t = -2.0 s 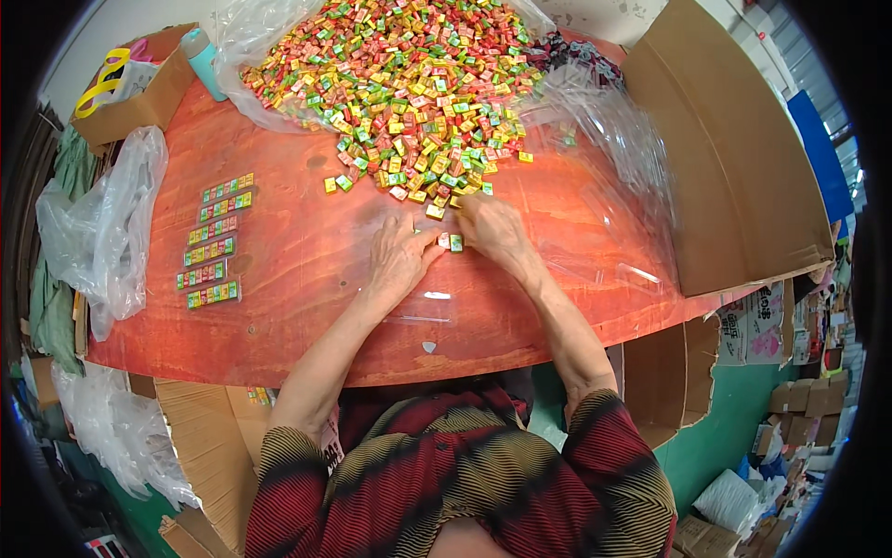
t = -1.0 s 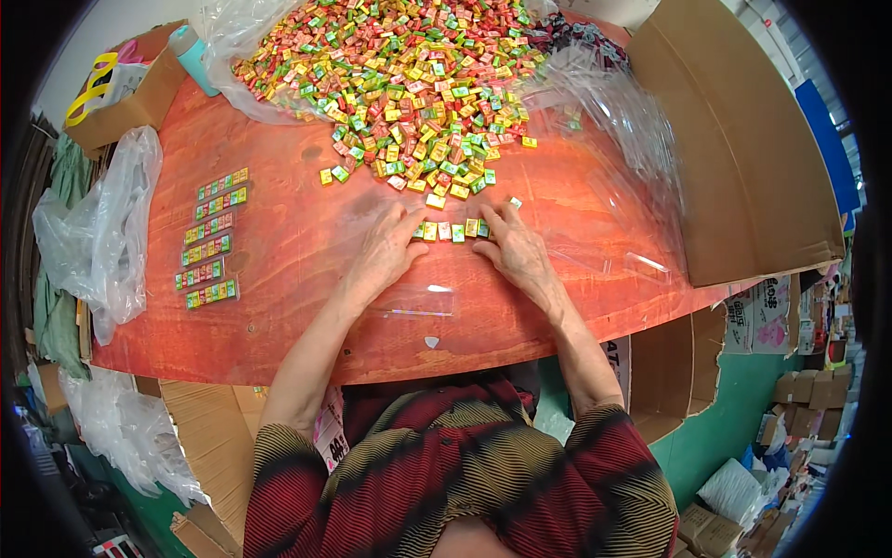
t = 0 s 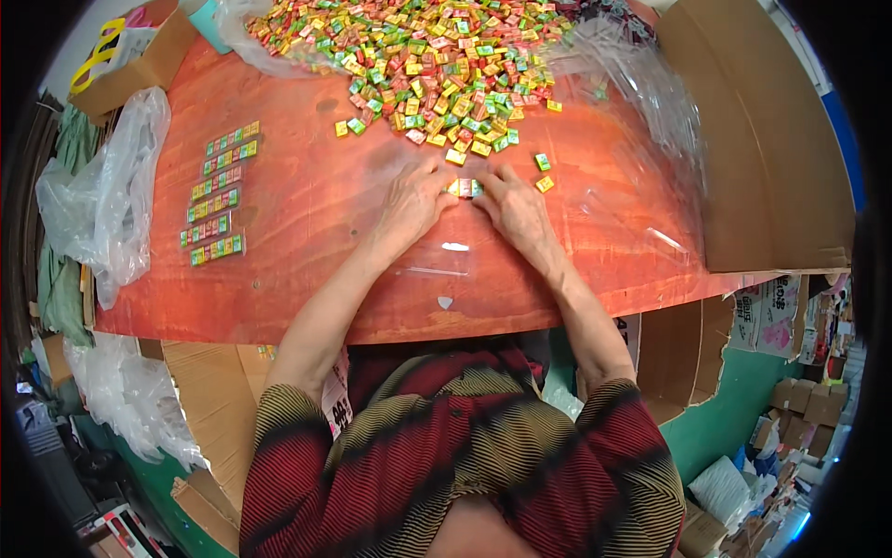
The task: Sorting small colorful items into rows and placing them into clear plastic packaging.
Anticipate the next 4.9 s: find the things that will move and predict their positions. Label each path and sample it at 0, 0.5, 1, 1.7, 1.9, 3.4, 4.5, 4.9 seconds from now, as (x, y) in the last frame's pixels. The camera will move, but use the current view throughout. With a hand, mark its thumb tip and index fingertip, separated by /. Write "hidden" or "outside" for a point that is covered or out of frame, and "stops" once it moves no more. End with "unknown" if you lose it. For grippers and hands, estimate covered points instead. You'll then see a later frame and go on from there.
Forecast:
clear plastic tray: (432, 259) (406, 261) (400, 262) (365, 281) (338, 269) (293, 252) stops
clear plastic tray: hidden hidden hidden (610, 223) (608, 222) (441, 271) stops
small green block: (475, 188) (435, 261) (423, 264) hidden hidden hidden hidden hidden
small pink block: (466, 188) (423, 260) (412, 262) hidden hidden hidden hidden hidden
small yellow block: (454, 187) (412, 259) (401, 261) hidden hidden hidden hidden hidden
small yellow block: (474, 212) (455, 237) (435, 264) hidden hidden hidden hidden hidden
small green block: (542, 162) (542, 162) (542, 162) (542, 162) (542, 162) (507, 140) hidden hidden
left hand: (456, 205)/(456, 180) (417, 279)/(406, 246) (422, 305)/(392, 255) (408, 297)/(401, 248) (377, 280)/(368, 235) (458, 178)/(453, 153) (422, 199)/(423, 181) (405, 202)/(409, 184)
right hand: (482, 202)/(480, 180) (447, 286)/(447, 251) (423, 325)/(445, 257) (512, 245)/(513, 221) (585, 231)/(592, 218) (486, 177)/(493, 159) (467, 158)/(469, 154) (446, 162)/(455, 146)

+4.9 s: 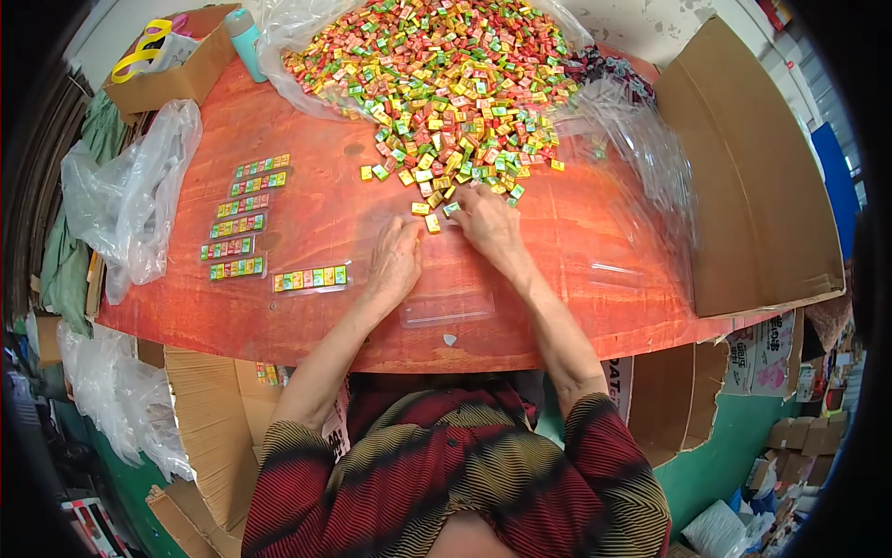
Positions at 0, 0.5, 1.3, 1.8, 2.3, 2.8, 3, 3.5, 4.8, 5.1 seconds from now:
small yellow block: hidden hidden hidden hidden (487, 232) (487, 232) (487, 232) (478, 240) (453, 247) (453, 247)
small yellow block: hidden hidden hidden hidden hidden hidden hidden hidden (465, 212) (475, 233)
left hand: (417, 244)/(422, 228) (432, 241)/(432, 215) (411, 244)/(410, 221) (440, 249)/(435, 217) (455, 248)/(454, 219) (467, 256)/(466, 233) (462, 256)/(460, 235) (461, 253)/(462, 230) (442, 264)/(442, 241) (440, 263)/(438, 239)
right hand: (457, 210)/(466, 196) (455, 228)/(449, 214) (429, 238)/(427, 217) (455, 242)/(455, 218) (506, 230)/(508, 212) (482, 243)/(478, 229) (502, 242)/(500, 224) (491, 244)/(501, 231) (474, 216)/(478, 207) (484, 201)/(493, 187)

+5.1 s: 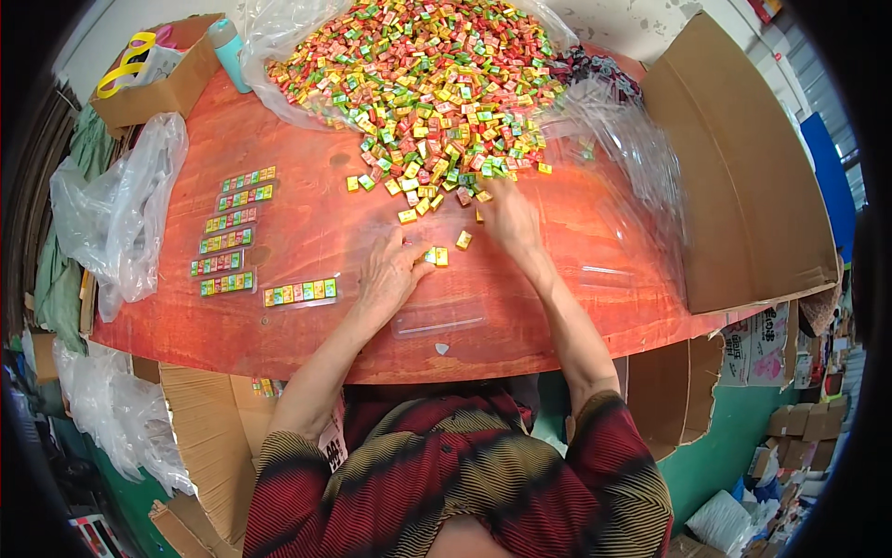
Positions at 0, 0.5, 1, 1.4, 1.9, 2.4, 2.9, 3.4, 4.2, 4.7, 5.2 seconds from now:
clear plastic tray: (301, 293) (301, 293) (301, 293) (301, 293) (301, 293) (301, 293) (301, 293) (301, 293) (301, 293) (266, 320) (257, 315)
clear plastic tray: (440, 318) (440, 318) (440, 318) (440, 318) (440, 318) (440, 318) (441, 312) (439, 312) (366, 342) (331, 356) (276, 357)
small yellow block: (442, 257) (442, 257) (442, 257) (442, 257) (442, 257) (448, 252) (455, 311) (457, 311) hidden hidden hidden
small pink block: hidden hidden (460, 249) (458, 250) (458, 250) (462, 278) (467, 307) hidden hidden hidden hidden
small yellow block: (464, 240) (464, 240) (470, 251) (474, 248) (475, 266) (476, 285) (477, 305) hidden hidden hidden hidden
left hand: (430, 271)/(428, 247) (434, 271)/(432, 248) (434, 268)/(432, 245) (433, 267)/(431, 244) (435, 272)/(434, 245) (439, 268)/(436, 247) (444, 354)/(427, 313) (450, 350)/(442, 306) (401, 349)/(375, 304) (339, 338)/(304, 302) (258, 317)/(244, 297)
right hand: (473, 207)/(482, 193) (474, 186)/(478, 179) (472, 263)/(473, 242) (478, 258)/(481, 235) (478, 252)/(475, 235) (459, 270)/(451, 247) (466, 358)/(476, 312) unknown

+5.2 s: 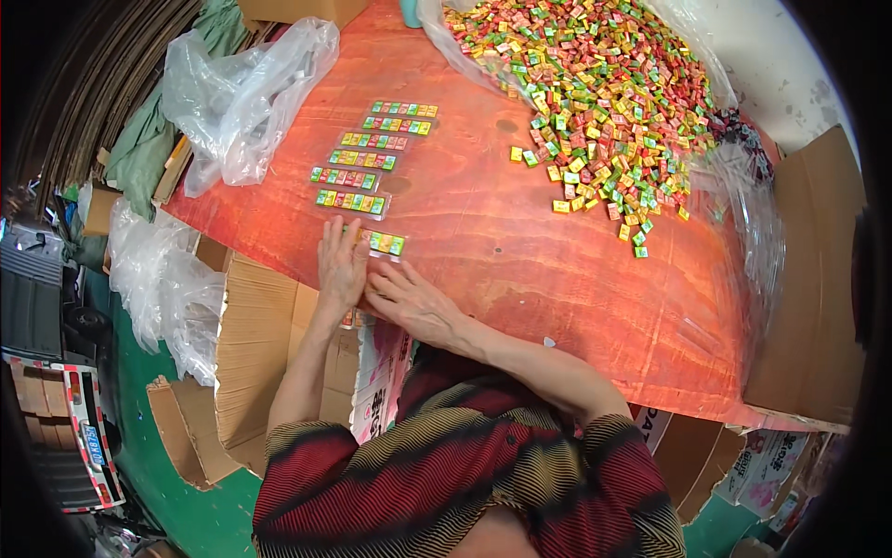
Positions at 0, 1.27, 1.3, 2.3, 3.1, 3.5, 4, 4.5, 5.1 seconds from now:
clear plastic tray: (371, 241) (335, 219) stops
clear plastic tray: (374, 290) (349, 253) stops
clear plastic tray: hidden (610, 286) (606, 291) (528, 294) stops
clear plastic tray: hidden (722, 321) (716, 320) hidden (632, 327) stops
left hand: (368, 244)/(357, 219) (599, 334)/(616, 297) (600, 330)/(618, 294) (523, 218)/(524, 180) (542, 232)/(549, 194) (541, 236)/(550, 212) (565, 248)/(573, 228) (555, 244)/(559, 224) (558, 238)/(565, 210)
right hand: (389, 312)/(376, 284) (700, 306)/(709, 303) (696, 308)/(704, 306) (590, 264)/(598, 238) (563, 239)/(571, 218) (555, 238)/(565, 222) (587, 245)/(592, 239) (591, 219)/(593, 215) (571, 248)/(576, 218)

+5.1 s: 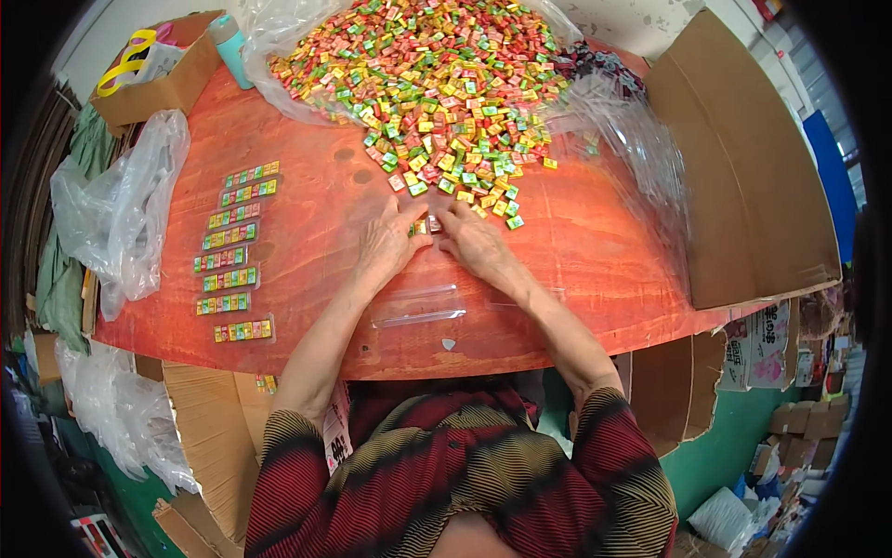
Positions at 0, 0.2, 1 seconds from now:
small pink block: (433, 223) (437, 234) (458, 239)
left hand: (429, 241)/(426, 212) (437, 249)/(436, 222) (457, 256)/(458, 231)
right hand: (445, 244)/(439, 215) (447, 243)/(444, 223) (500, 234)/(507, 220)

